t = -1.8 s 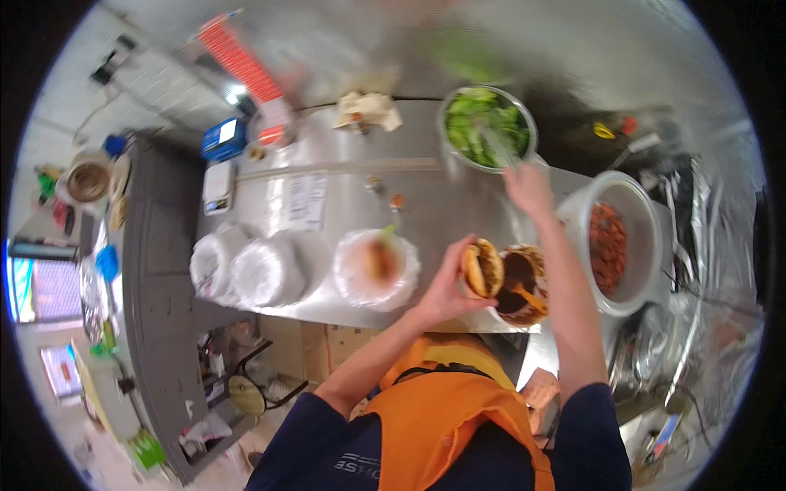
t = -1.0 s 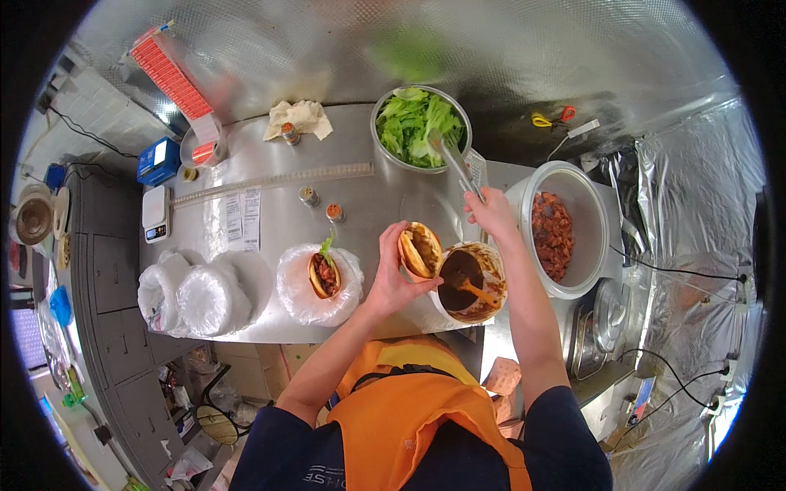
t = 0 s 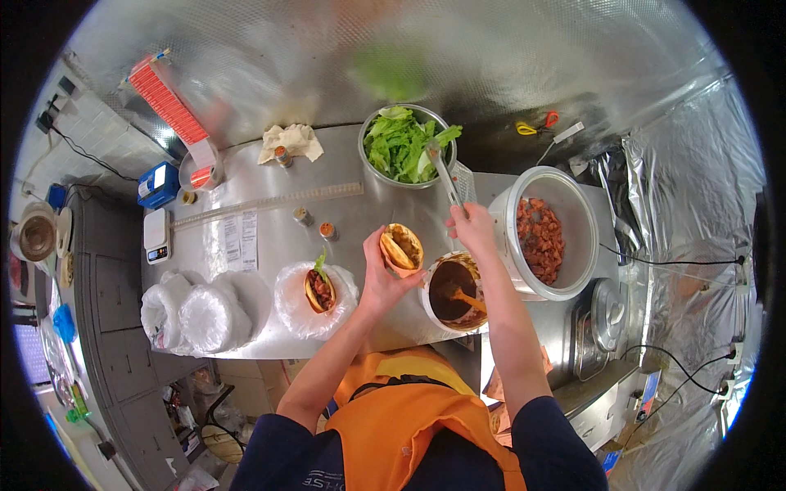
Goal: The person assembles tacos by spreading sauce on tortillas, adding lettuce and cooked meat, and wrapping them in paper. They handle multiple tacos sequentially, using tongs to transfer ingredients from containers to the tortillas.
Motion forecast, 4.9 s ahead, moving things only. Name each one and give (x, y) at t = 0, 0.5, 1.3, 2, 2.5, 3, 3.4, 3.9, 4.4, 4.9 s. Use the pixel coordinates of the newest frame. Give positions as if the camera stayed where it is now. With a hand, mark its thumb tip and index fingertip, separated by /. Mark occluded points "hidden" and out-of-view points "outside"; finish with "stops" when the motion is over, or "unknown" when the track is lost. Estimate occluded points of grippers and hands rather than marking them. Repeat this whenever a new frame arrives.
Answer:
taco with lettuce in orange paper sleeve: (400, 249) (372, 224) (293, 276) (190, 287) (161, 261) (170, 249) (167, 241) (157, 249) (172, 257) (182, 270)
metal tongs: (445, 178) (412, 246) (348, 309) (189, 259) (177, 225) (181, 210) (184, 196) (178, 201) (193, 203) (204, 221)
lettuce leaf: (446, 136) (374, 219) (280, 244) (179, 266) (161, 241) (172, 229) (168, 224) (160, 231) (178, 234) (188, 249)
printed paper receipt: (144, 184) (144, 184) (144, 184) (144, 184) (144, 184) (144, 184) (144, 184) (149, 189) (215, 252) (228, 250)
left hand: (422, 272)/(384, 228) (399, 249)/(352, 197) (326, 290)/(268, 247) (212, 301)/(169, 266) (173, 279)/(151, 238) (183, 267)/(162, 230) (165, 258)/(153, 216) (152, 204)/(154, 193) (221, 244)/(221, 222) (233, 249)/(237, 231)
right hand: (452, 207)/(453, 216) (443, 306)/(438, 310) (386, 361)/(395, 350) (213, 313)/(219, 309) (172, 285)/(179, 272) (163, 265)/(179, 241) (166, 249)/(178, 238) (156, 258)/(169, 247) (169, 267)/(184, 256) (181, 281)/(195, 270)

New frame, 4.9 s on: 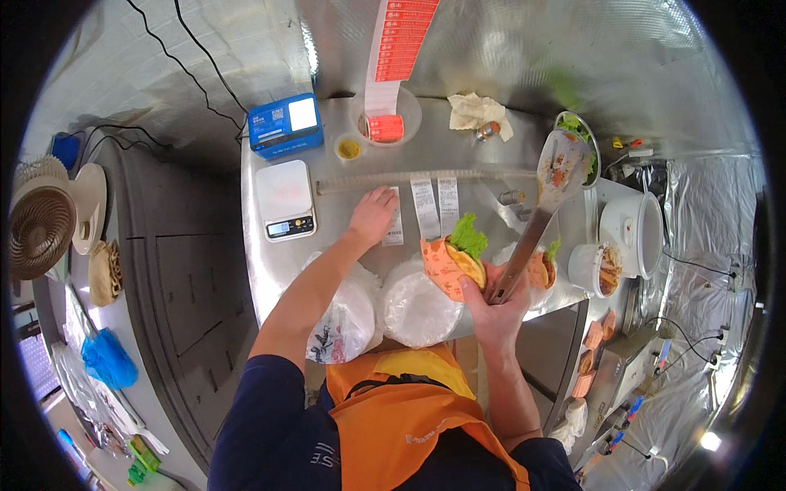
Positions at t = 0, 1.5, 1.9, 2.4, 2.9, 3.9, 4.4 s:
taco with lettuce in orange paper sleeve: (453, 264) (558, 290) (571, 303) (583, 287) (627, 260) (652, 230) (649, 228)
metal tongs: (540, 215) (603, 279) (585, 322) (620, 316) (630, 228) (673, 249) (662, 256)
lettuce leaf: (467, 237) (564, 264) (582, 279) (592, 263) (632, 238) (659, 220) (657, 213)
left hand: (389, 218)/(395, 197) (554, 300)/(568, 263) (564, 322)/(579, 278) (583, 310)/(587, 258) (626, 279)/(631, 239) (645, 243)/(659, 204) (645, 241)/(658, 209)
right hand: (465, 279)/(487, 264) (605, 330)/(600, 323) (586, 368)/(587, 362) (622, 353)/(626, 344) (639, 243)/(639, 247) (673, 281)/(671, 284) (668, 284)/(671, 281)

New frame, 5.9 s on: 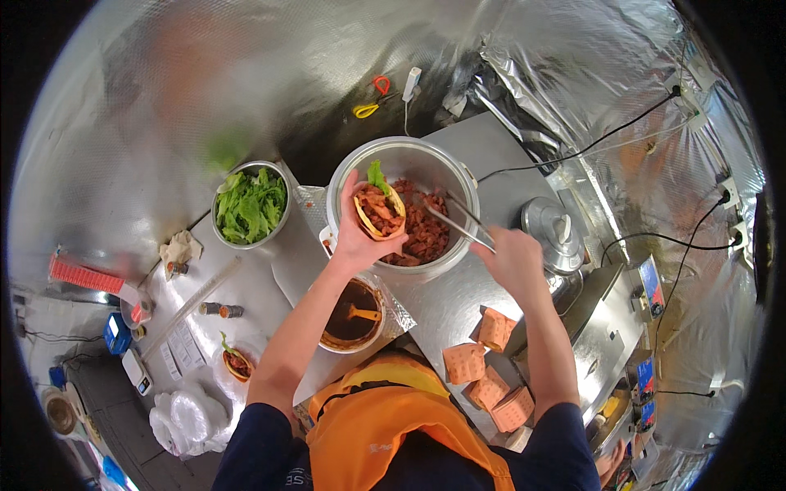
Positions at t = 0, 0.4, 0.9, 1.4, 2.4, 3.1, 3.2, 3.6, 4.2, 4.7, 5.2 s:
taco with lettuce in orange paper sleeve: (379, 211) (356, 259) (178, 369) (139, 365) (135, 366) (145, 371) (149, 369) (202, 365) (301, 286) (348, 210) (376, 209)
metal tongs: (457, 220) (434, 241) (434, 241) hidden hidden hidden hidden (413, 229) (426, 189) (453, 190) (428, 231)
lettuce leaf: (377, 177) (343, 230) (160, 350) (139, 348) (135, 352) (135, 353) (138, 350) (190, 338) (287, 250) (334, 180) (364, 172)
left hand: (406, 241)/(357, 172) (387, 282)/(313, 234) (202, 380)/(151, 364) (131, 370)/(124, 366) (136, 375)/(121, 352) (155, 382)/(129, 357) (159, 382)/(133, 354) (221, 390)/(178, 335) (337, 305)/(273, 257) (377, 228)/(314, 182) (401, 222)/(356, 179)
right hand: (469, 249)/(489, 235) (351, 281)/(367, 233) (175, 388)/(162, 359) (137, 366)/(143, 361) (164, 355)/(162, 348) (138, 373)/(145, 370) (142, 367)/(148, 362) (415, 237)/(442, 231) (448, 210)/(455, 208) (500, 247)/(505, 247) (468, 290)/(480, 278)

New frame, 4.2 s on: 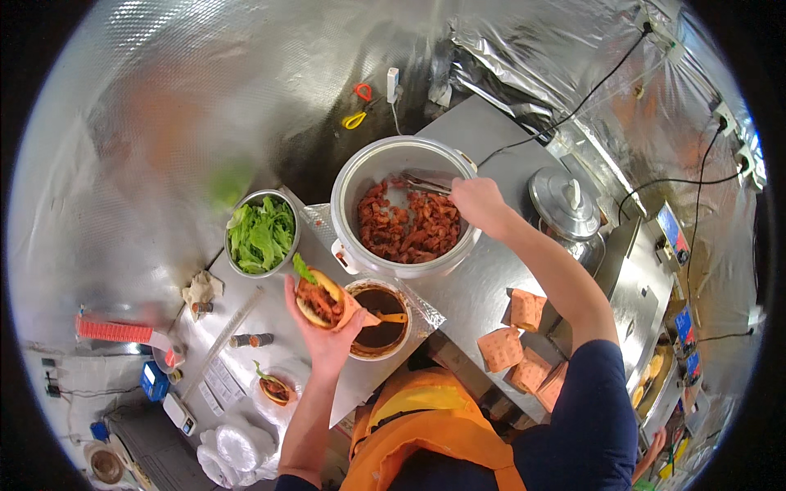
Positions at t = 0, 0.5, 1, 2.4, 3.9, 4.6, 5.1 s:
taco with lettuce in orange paper sleeve: (322, 301) (354, 219) (381, 212) (317, 273) (268, 399) stops
metal tongs: (430, 183) (453, 178) (437, 224) (433, 201) (438, 210) stops
lettuce leaf: (302, 269) (334, 192) (362, 178) (296, 244) (256, 391) stops
folded flatbread in orange paper sleeve: (500, 349) (500, 349) (500, 349) (500, 349) (500, 349) (489, 346) (481, 326)
folded flatbread in orange paper sleeve: (528, 371) (528, 371) (528, 371) (528, 371) (528, 371) (518, 354) (507, 337)
left hand: (360, 314)/(290, 278) (386, 231)/(315, 197) (409, 220)/(355, 187) (350, 283)/(283, 252) (440, 386)/(438, 361) (475, 356)/(504, 338) (467, 341)/(487, 309)
right hand: (454, 199)/(461, 196) (510, 224)/(516, 223) (486, 273)/(497, 259) (477, 244)/(486, 238) (527, 328)/(534, 313) (490, 367)/(518, 346) (490, 349)/(514, 327)

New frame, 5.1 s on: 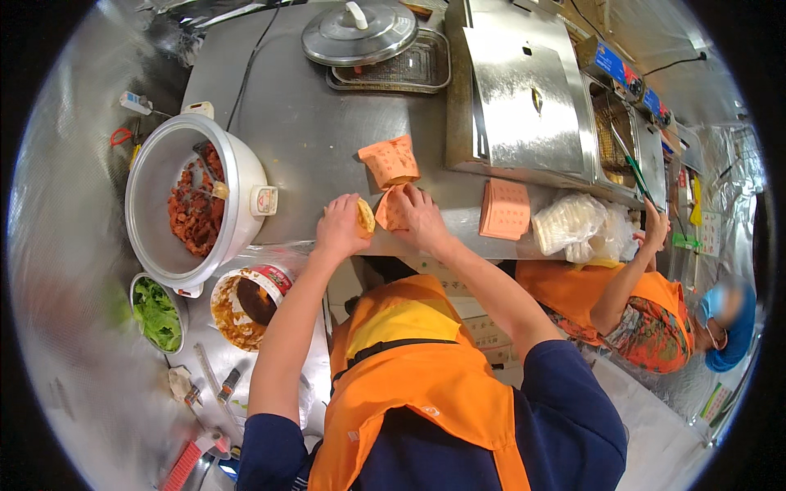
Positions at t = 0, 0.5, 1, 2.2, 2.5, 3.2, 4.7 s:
folded flatbread in orange paper sleeve: (361, 217) (324, 204) (246, 340) (253, 390) (251, 379) (246, 378) (296, 470)
folded flatbread in orange paper sleeve: (393, 209) (387, 218) (387, 218) (387, 218) (387, 218) (387, 218) (283, 399)
folded flatbread in orange paper sleeve: (389, 161) (343, 171) (349, 180) stops
left hand: (366, 239)/(356, 195) (343, 211)/(317, 179) (310, 329)/(235, 303) (290, 371)/(234, 366) (286, 358)/(234, 357) (285, 358)/(230, 354) (333, 452)/(274, 434)
right hand: (397, 225)/(402, 187) (358, 193)/(338, 159) (267, 272)/(258, 250) (237, 275)/(254, 278) (238, 254)/(255, 263) (298, 225)/(296, 194) (325, 437)/(237, 396)

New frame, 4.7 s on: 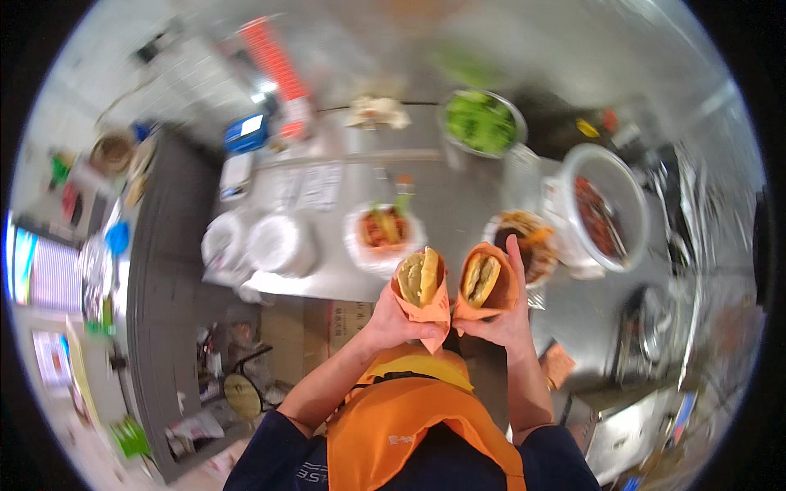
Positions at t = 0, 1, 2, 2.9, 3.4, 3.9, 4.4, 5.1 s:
folded flatbread in orange paper sleeve: (421, 288) (118, 271) (110, 215) (115, 207) stops
folded flatbread in orange paper sleeve: (484, 282) (132, 244) (116, 206) (118, 200) (120, 199) (114, 199) stops
left hand: (439, 336)/(427, 254) (117, 277)/(126, 255) (100, 214)/(115, 200) (109, 201)/(122, 192) stops
right hand: (455, 327)/(508, 240) (125, 262)/(127, 243) (107, 200)/(118, 203) (110, 191)/(119, 198) stops

